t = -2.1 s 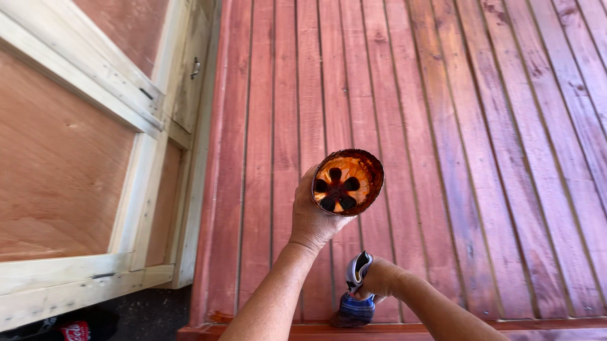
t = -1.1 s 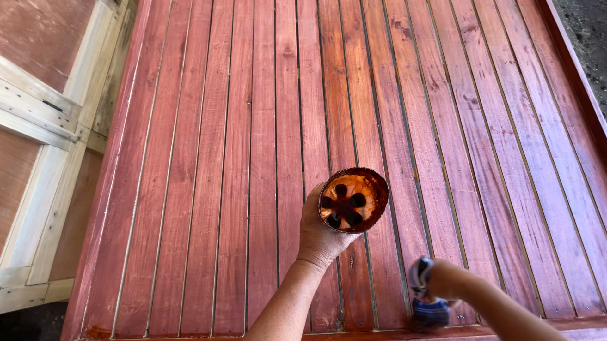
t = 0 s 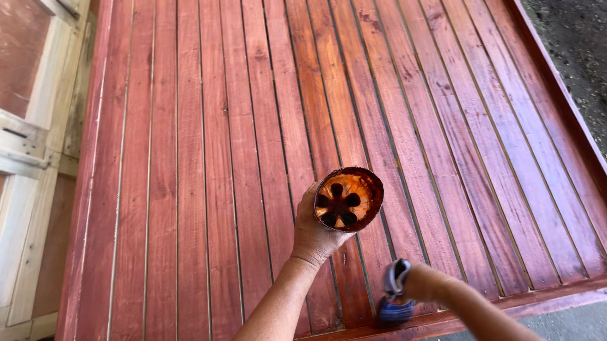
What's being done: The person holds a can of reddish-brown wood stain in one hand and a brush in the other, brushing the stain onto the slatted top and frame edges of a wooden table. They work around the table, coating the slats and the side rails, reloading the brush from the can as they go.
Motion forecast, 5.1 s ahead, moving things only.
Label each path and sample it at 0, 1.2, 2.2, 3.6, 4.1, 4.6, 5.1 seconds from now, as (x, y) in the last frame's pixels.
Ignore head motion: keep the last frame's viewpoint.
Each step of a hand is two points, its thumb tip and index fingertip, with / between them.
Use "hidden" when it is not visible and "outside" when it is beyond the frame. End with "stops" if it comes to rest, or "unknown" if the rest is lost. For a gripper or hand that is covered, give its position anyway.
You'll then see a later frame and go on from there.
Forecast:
cut plastic bottle cup of stain: (348, 200) (392, 196) (515, 197) (466, 213) (455, 216) (452, 220) (444, 219)
blue striped cloth-wrapped brush: (395, 294) (398, 293) (543, 263) (571, 230) (489, 233) (495, 238) (546, 201)
left hand: (364, 223)/(330, 182) (407, 217)/(378, 179) (529, 219)/(499, 179) (476, 233)/(445, 196) (472, 245)/(444, 198) (461, 246)/(436, 202) (457, 246)/(430, 203)
right hand: (399, 306)/(392, 291) (403, 307)/(396, 293) (547, 278)/(536, 263) (567, 242)/(568, 236) (482, 235)/(469, 223) (494, 238)/(484, 230) (547, 198)/(549, 189)

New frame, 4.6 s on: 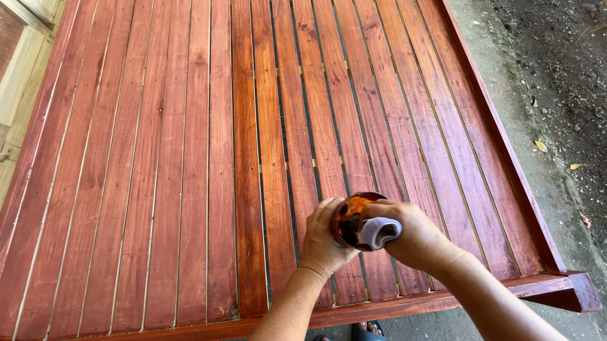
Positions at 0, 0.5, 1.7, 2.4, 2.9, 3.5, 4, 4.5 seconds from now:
cut plastic bottle cup of stain: (356, 218) (347, 216) (340, 219) (397, 208) (415, 207) (414, 207) (408, 206) (373, 204)
blue striped cloth-wrapped brush: (374, 232) (414, 196) (398, 270) (473, 265) (520, 263) (513, 255) (500, 255) (450, 264)
left hand: (365, 243)/(340, 199) (358, 243)/(334, 200) (352, 241)/(323, 202) (407, 231)/(381, 192) (427, 231)/(397, 190) (426, 231)/(395, 191) (421, 229)/(392, 191) (386, 223)/(359, 189)
right hand: (374, 232)/(365, 224) (414, 193)/(418, 185) (398, 256)/(403, 260) (470, 255)/(478, 256) (518, 252)/(531, 251) (505, 255)/(509, 245) (502, 258)/(504, 256) (444, 265)/(444, 254)

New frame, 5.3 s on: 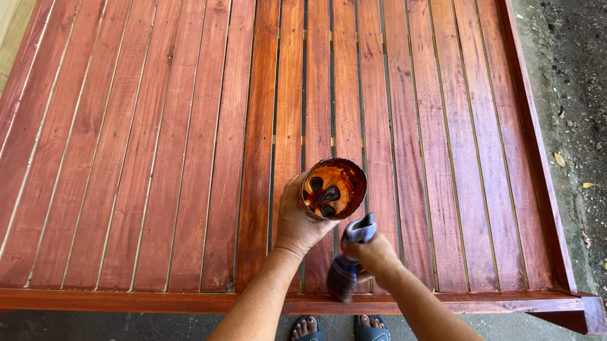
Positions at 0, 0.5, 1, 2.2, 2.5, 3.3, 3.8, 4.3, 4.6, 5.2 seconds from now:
cut plastic bottle cup of stain: (333, 189) (350, 195) (394, 193) (413, 196) (419, 196) (437, 197) (430, 194) (426, 195) (421, 195) (375, 190)
blue striped cloth-wrapped brush: (350, 258) (422, 260) (479, 265) (484, 267) (434, 272) (526, 270) (524, 266) (531, 255) (496, 261) (381, 263)
left hand: (344, 213)/(315, 172) (363, 218)/(337, 178) (403, 219)/(379, 176) (422, 221)/(397, 177) (427, 222)/(403, 174) (446, 223)/(420, 176) (436, 221)/(414, 175) (434, 221)/(410, 177) (430, 222)/(404, 175) (383, 215)/(359, 172)
right hand: (344, 249)/(348, 243) (418, 253)/(426, 247) (475, 258)/(485, 255) (479, 274)/(481, 262) (436, 280)/(429, 270) (524, 278)/(522, 264) (520, 269)/(527, 265) (526, 253)/(529, 248) (496, 263)/(499, 263) (374, 260)/(376, 251)

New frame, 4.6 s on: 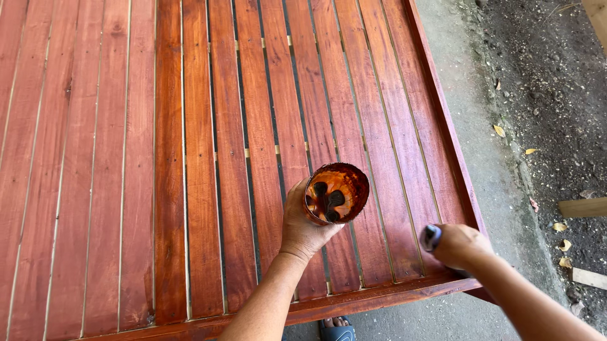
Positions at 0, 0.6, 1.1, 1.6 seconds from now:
cut plastic bottle cup of stain: (336, 194) (288, 197) (272, 200) (242, 204)
blue striped cloth-wrapped brush: (434, 242) (314, 266) (412, 248) (278, 279)
left hand: (348, 220)/(317, 177) (300, 221)/(268, 181) (286, 225)/(250, 185) (258, 227)/(220, 185)
right hand: (433, 245)/(438, 244) (306, 264)/(310, 254) (404, 242)/(417, 237) (274, 280)/(282, 270)

